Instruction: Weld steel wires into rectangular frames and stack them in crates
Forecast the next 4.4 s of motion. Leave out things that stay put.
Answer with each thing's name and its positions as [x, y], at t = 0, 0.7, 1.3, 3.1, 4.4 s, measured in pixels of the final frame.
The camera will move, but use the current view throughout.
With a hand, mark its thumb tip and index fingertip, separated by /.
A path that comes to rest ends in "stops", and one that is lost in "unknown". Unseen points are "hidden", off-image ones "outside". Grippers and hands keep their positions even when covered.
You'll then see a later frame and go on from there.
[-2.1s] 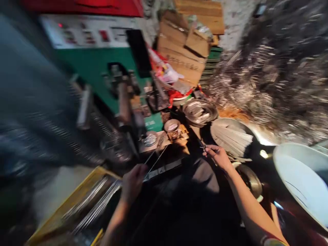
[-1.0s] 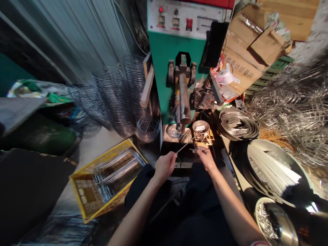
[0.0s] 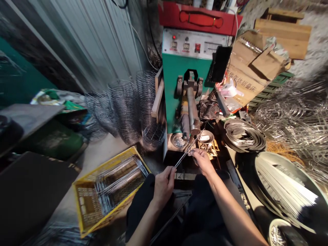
rectangular steel wire frame: [184, 154] [183, 152] [187, 147] hidden hidden
left hand: [174, 169]/[177, 173] [175, 164]/[177, 168] [179, 160]/[181, 164] unknown
right hand: [190, 152]/[190, 156] [191, 148]/[191, 152] [194, 145]/[196, 149] [198, 195]/[198, 194] [265, 188]/[267, 188]

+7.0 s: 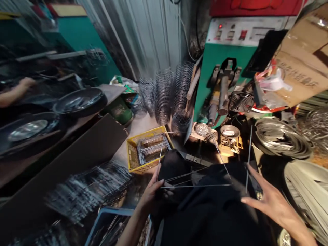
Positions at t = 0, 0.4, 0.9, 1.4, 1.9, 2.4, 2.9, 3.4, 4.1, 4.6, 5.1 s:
rectangular steel wire frame: hidden [198, 166] [201, 165] [208, 166] [207, 164] [210, 165] [214, 164] [216, 164] [216, 162] [215, 161] [216, 117]
straight steel wire: [249, 159] [239, 174] [219, 172] [207, 168] [226, 168] [208, 166] [215, 164] [217, 165] [217, 164] [217, 161] [217, 118]
right hand: [245, 197]/[249, 166] [239, 202]/[238, 171] [221, 211]/[218, 175] [210, 206]/[205, 171] [220, 191]/[220, 169] [209, 200]/[206, 171] [215, 206]/[212, 174] [217, 206]/[214, 174] [218, 204]/[215, 173] [216, 198]/[215, 172] [219, 139]/[221, 130]

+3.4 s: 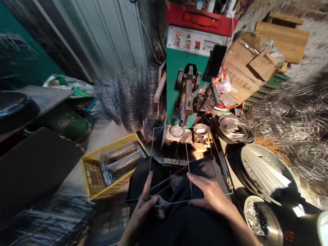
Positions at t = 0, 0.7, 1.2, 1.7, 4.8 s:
rectangular steel wire frame: [188, 163] [188, 162] [186, 161] [184, 119] [187, 139]
straight steel wire: [189, 165] [189, 163] [188, 161] [185, 119] hidden
left hand: [159, 195]/[160, 177] [159, 194]/[155, 175] [160, 191]/[155, 172] [167, 136]/[164, 127] [180, 138]/[179, 138]
right hand: [192, 205]/[187, 174] [193, 203]/[188, 173] [190, 197]/[187, 172] [189, 139]/[190, 130] unknown

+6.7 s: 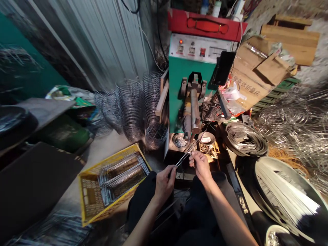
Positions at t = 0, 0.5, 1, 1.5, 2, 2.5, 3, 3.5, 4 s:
rectangular steel wire frame: [186, 154] [186, 152] [185, 150] [185, 151] [189, 144] [190, 146] [171, 158] [78, 185] hidden
left hand: [176, 169]/[179, 169] [176, 166]/[179, 165] [176, 164]/[178, 163] [176, 165]/[178, 164] [180, 156]/[183, 156] [179, 154]/[182, 155] [157, 172]/[161, 171] [77, 191]/[84, 193] unknown
right hand: [191, 152]/[192, 156] [193, 149]/[193, 154] [192, 146]/[192, 151] [192, 148]/[193, 153] [196, 143]/[197, 149] [196, 142]/[197, 147] [201, 181]/[204, 185] [197, 193]/[199, 193] [208, 186]/[210, 184]

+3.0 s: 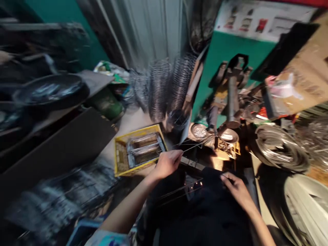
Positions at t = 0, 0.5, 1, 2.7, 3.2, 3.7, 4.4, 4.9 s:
rectangular steel wire frame: [194, 146] [114, 148] hidden hidden hidden hidden hidden hidden
rectangular steel wire frame: hidden hidden hidden [175, 179] [215, 164] [206, 195] [200, 193] [209, 187]
straight steel wire: hidden hidden hidden hidden hidden [326, 213] [226, 205] [243, 199]
left hand: [179, 156]/[182, 156] [113, 152]/[117, 155] unknown
right hand: [221, 177]/[222, 181] [213, 187]/[214, 187] [225, 184]/[226, 182] [306, 229]/[311, 232] [324, 234]/[315, 228] [320, 238]/[317, 212] outside/[224, 213] [244, 222]/[239, 197]

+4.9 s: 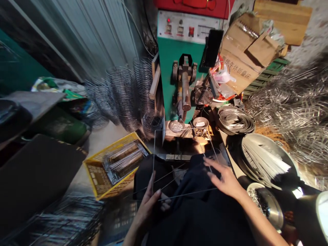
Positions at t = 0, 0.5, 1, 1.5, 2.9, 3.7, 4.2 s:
rectangular steel wire frame: [186, 162] [200, 174] [196, 175] [196, 174] [196, 175] [198, 177] [202, 177]
straight steel wire: [208, 159] [196, 140] [190, 149] [188, 148] [186, 140] [182, 140] [189, 139]
right hand: [210, 173]/[205, 158] [204, 138]/[202, 140] [198, 141]/[194, 145] [197, 140]/[192, 143] [195, 142]/[195, 146] [197, 139]/[199, 143] [204, 135]/[207, 141]

